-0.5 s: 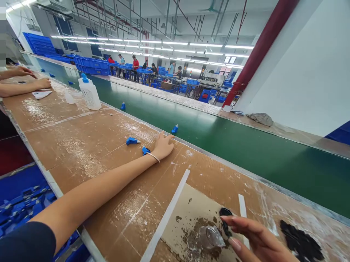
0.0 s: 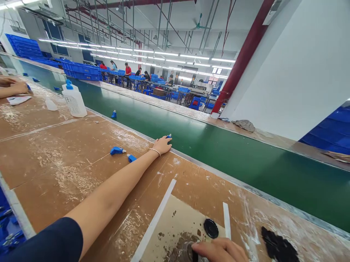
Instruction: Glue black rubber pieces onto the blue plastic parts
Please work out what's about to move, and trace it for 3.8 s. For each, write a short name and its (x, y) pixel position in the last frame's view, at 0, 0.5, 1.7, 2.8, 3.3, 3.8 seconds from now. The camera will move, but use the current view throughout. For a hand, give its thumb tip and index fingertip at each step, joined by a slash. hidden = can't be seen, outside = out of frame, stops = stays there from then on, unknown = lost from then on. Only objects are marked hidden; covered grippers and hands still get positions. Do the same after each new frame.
blue plastic part: (169, 137) (191, 197) outside (177, 221) (175, 216) (171, 199)
black rubber piece: hidden hidden (202, 232) (185, 204) (184, 206) hidden
left hand: (174, 143)/(173, 139) (189, 191)/(187, 172) (206, 255)/(213, 228) (187, 211)/(196, 196) (187, 219)/(193, 193) (177, 197)/(183, 181)

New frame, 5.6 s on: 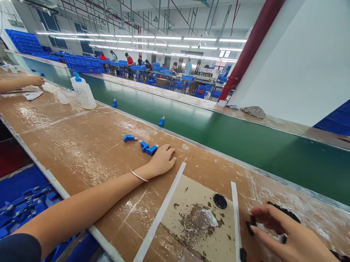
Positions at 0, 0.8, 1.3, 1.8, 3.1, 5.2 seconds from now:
blue plastic part: (162, 122) (162, 122) (175, 121) (183, 131) (205, 208) hidden
blue plastic part: (144, 146) (144, 146) (144, 146) (144, 146) (144, 146) (116, 147)
black rubber piece: (251, 226) hidden hidden (204, 215) (215, 212) hidden
left hand: (174, 157)/(175, 152) (177, 136)/(176, 130) (181, 132)/(179, 126) (184, 137)/(188, 137) (208, 219)/(217, 196) (134, 138)/(134, 134)

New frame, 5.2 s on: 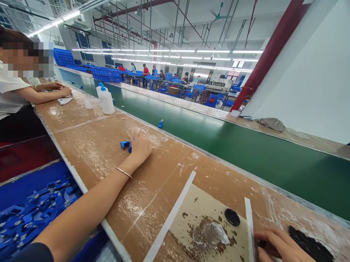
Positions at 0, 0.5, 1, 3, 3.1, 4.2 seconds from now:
blue plastic part: (161, 124) (161, 124) (161, 124) (187, 134) (187, 141) (233, 208)
black rubber piece: hidden hidden (264, 240) hidden (261, 221) (234, 222)
left hand: (147, 142)/(147, 138) (165, 151)/(166, 150) (171, 156)/(174, 156) (188, 132)/(187, 132) (189, 137)/(189, 137) (229, 223)/(229, 205)

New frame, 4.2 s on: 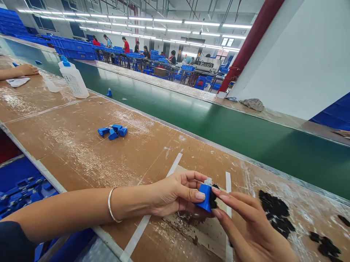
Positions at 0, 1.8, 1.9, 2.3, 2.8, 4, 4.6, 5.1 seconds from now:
black rubber piece: hidden hidden hidden hidden hidden (197, 206) (210, 206) (204, 204)
left hand: (208, 201)/(209, 183) (158, 150)/(162, 146) (159, 150)/(161, 147) (159, 149)/(162, 147) (161, 149)/(163, 147) (162, 151)/(163, 149) (160, 151)/(164, 148) (154, 146)/(158, 143)

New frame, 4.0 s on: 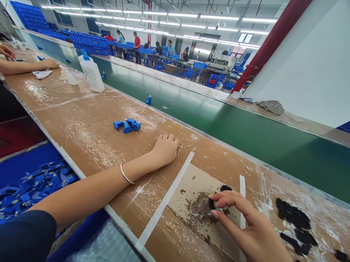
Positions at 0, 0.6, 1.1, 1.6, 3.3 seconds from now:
blue plastic part: (149, 100) (149, 100) (149, 100) (149, 100) (193, 114)
black rubber piece: (212, 204) (227, 205) (219, 203) (214, 206) (260, 198)
left hand: (174, 147)/(175, 145) (172, 147)/(176, 144) (166, 142)/(170, 139) (179, 150)/(184, 150) (183, 120)/(183, 118)
right hand: (217, 209)/(219, 210) (235, 208)/(240, 209) (226, 208)/(232, 214) (219, 210)/(225, 219) (278, 205)/(274, 205)

